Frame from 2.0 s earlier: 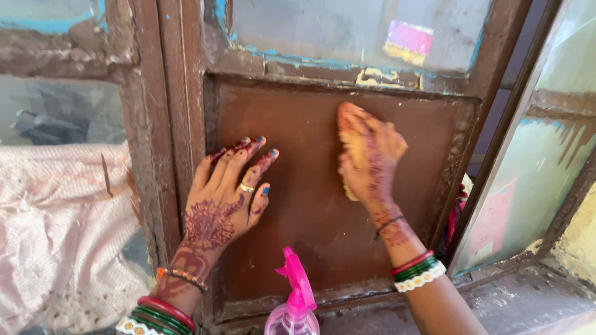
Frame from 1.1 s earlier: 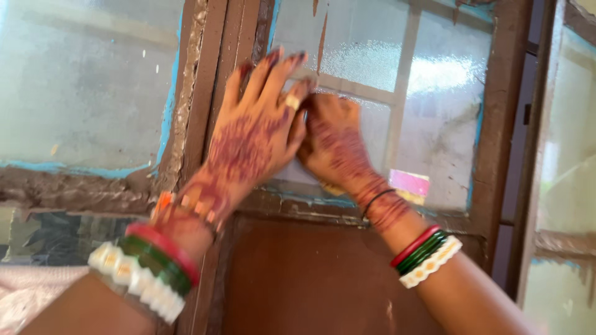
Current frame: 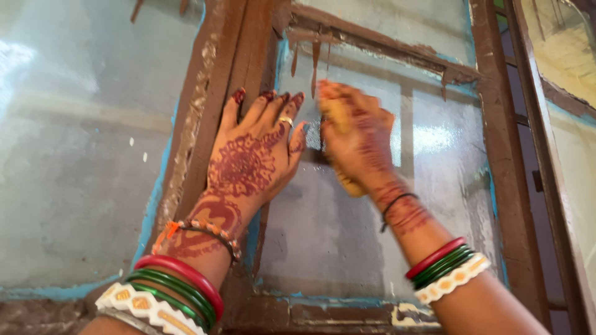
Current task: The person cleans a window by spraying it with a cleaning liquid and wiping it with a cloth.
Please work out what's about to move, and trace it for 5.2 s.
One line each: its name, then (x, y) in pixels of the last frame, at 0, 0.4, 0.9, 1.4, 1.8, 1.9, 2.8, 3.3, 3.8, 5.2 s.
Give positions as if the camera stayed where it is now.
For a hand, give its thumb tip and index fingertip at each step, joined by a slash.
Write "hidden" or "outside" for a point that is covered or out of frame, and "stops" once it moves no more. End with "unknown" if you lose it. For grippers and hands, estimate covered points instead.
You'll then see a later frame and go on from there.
yellow-orange cloth: (341, 130) (434, 132) (293, 66) (436, 127) (314, 187) (317, 187) (322, 225) (333, 99) (310, 283) (307, 81)
left hand: (301, 127)/(293, 95) (303, 125)/(293, 88) (300, 121)/(281, 79) (303, 123)/(291, 90) (300, 125)/(292, 91) (299, 128)/(292, 94) (299, 141)/(289, 105) (299, 140)/(288, 105) (298, 143)/(285, 106) (289, 137)/(272, 103)
right hand: (327, 126)/(329, 93) (430, 107)/(451, 97) (284, 71)/(288, 42) (427, 109)/(445, 91) (310, 190)/(310, 159) (306, 192)/(305, 149) (324, 230)/(303, 214) (317, 91)/(322, 67) (313, 294)/(276, 271) (292, 76)/(300, 54)

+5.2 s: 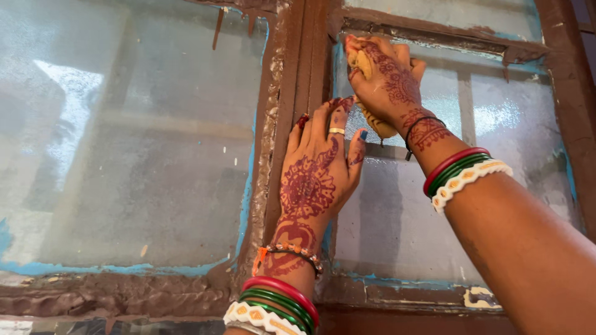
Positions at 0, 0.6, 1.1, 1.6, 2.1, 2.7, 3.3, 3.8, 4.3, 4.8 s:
yellow-orange cloth: (365, 79) (386, 194) (382, 165) (394, 164) (353, 80) (454, 115) (455, 154) (471, 250) (542, 122) (551, 247)
left hand: (361, 134)/(342, 105) (360, 136)/(342, 97) (358, 134)/(344, 99) (359, 136)/(348, 100) (349, 138)/(336, 107) (345, 141)/(333, 109) (344, 151)/(341, 116) (394, 155)/(381, 118) (453, 158)/(439, 122) (455, 163)/(444, 129)
right hand: (352, 77)/(357, 55) (375, 203)/(351, 178) (367, 168)/(357, 152) (383, 172)/(363, 156) (345, 77)/(352, 46) (442, 105)/(454, 82) (440, 150)/(437, 112) (477, 264)/(443, 239) (516, 128)/(515, 98) (539, 259)/(526, 218)

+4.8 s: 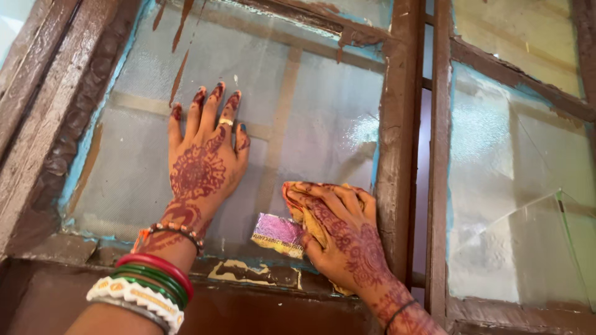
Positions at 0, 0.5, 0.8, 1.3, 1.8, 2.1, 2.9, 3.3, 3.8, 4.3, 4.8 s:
yellow-orange cloth: (315, 225) (333, 119) (319, 185) (349, 77) (267, 52) (223, 57) (224, 93) (191, 123) (334, 150) (155, 184) (326, 226)
left hand: (240, 131)/(234, 95) (226, 160)/(226, 121) (228, 167)/(227, 122) (192, 106)/(201, 71) (177, 91)/(177, 55) (172, 90)/(173, 55) (151, 119)/(158, 80) (142, 122)/(143, 85) (139, 128)/(144, 88) (131, 135)/(141, 94) (120, 186)/(126, 138)
right hand: (306, 237)/(293, 193) (322, 115)/(328, 84) (309, 188)/(315, 146) (336, 73)/(341, 49) (251, 35)/(265, 15) (208, 51)/(207, 25) (215, 98)/(217, 62) (182, 132)/(175, 86) (322, 147)/(332, 116) (154, 202)/(143, 155) (312, 232)/(318, 186)

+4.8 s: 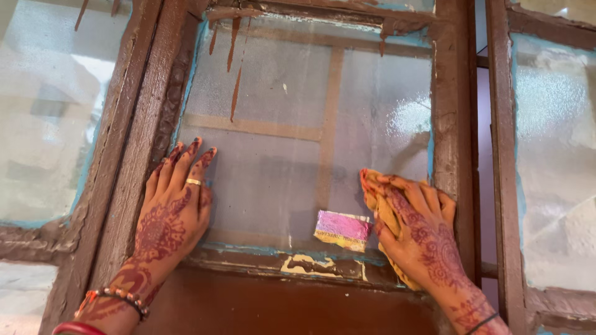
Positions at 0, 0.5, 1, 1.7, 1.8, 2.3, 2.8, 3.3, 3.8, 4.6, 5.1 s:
yellow-orange cloth: (389, 219) (239, 209) (390, 304) (255, 316) (253, 319) outside (225, 328) outside outside outside outside
left hand: (203, 193)/(204, 152) (201, 191)/(207, 151) (200, 220)/(206, 175) (211, 287)/(219, 248) (204, 292)/(219, 249) (183, 328)/(200, 281) (178, 329)/(192, 281) outside/(190, 298) outside/(183, 303) outside/(181, 302) outside/(182, 298)
right hand: (375, 224)/(378, 180) (234, 225)/(225, 182) (381, 329)/(371, 278) outside/(241, 288) outside/(235, 296) outside outside/(215, 293) outside outside/(202, 324) outside/(329, 314) outside

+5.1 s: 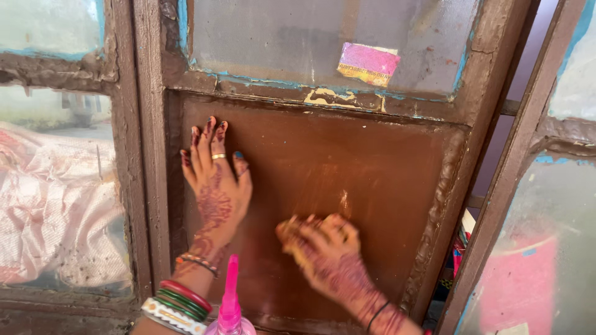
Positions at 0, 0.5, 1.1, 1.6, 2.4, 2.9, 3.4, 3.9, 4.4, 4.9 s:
yellow-orange cloth: (305, 244) (355, 197) (364, 198) (333, 278) (362, 258) (396, 178) (292, 150) (391, 179) (310, 273) (313, 213)
left hand: (238, 158)/(223, 125) (279, 167)/(245, 140) (297, 191)/(270, 166) (298, 207)/(283, 175) (333, 260)/(334, 225) (329, 263)/(334, 226) (334, 266)/(327, 241) (337, 258)/(337, 223) (291, 213)/(315, 184) (241, 205)/(266, 177)
right hand: (301, 257)/(290, 238) (344, 220)/(346, 182) (359, 218)/(359, 186) (322, 293)/(314, 265) (357, 278)/(347, 242) (383, 188)/(403, 148) (283, 174)/(288, 130) (376, 187)/(398, 146) (301, 294)/(293, 268) (303, 232)/(307, 192)

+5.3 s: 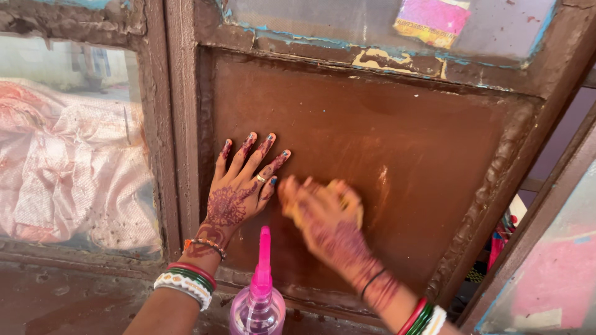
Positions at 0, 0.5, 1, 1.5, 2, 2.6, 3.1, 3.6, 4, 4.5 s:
yellow-orange cloth: (312, 203) (310, 228) (329, 112) (287, 187) (272, 160) (303, 217) (342, 162) (367, 150) (389, 139) (277, 227)
pink spray bottle: (260, 293) (260, 293) (260, 293) (260, 293) (260, 293) (261, 305) (263, 300) (302, 296) (262, 303) (223, 293)
left hand: (269, 182)/(287, 153) (258, 180)/(264, 151) (253, 181)/(260, 149) (240, 181)/(230, 145) (241, 192)/(238, 166) (258, 287)/(246, 246) (273, 294)/(247, 249) (325, 280)/(322, 237) (275, 290)/(282, 242) (237, 265)/(236, 221)
right hand: (303, 218)/(293, 183) (284, 250)/(270, 227) (311, 139)/(315, 89) (258, 211)/(257, 193) (259, 175)/(246, 148) (291, 231)/(283, 212) (333, 174)/(339, 144) (294, 260)/(288, 238) (373, 149)/(392, 109) (266, 241)/(259, 219)

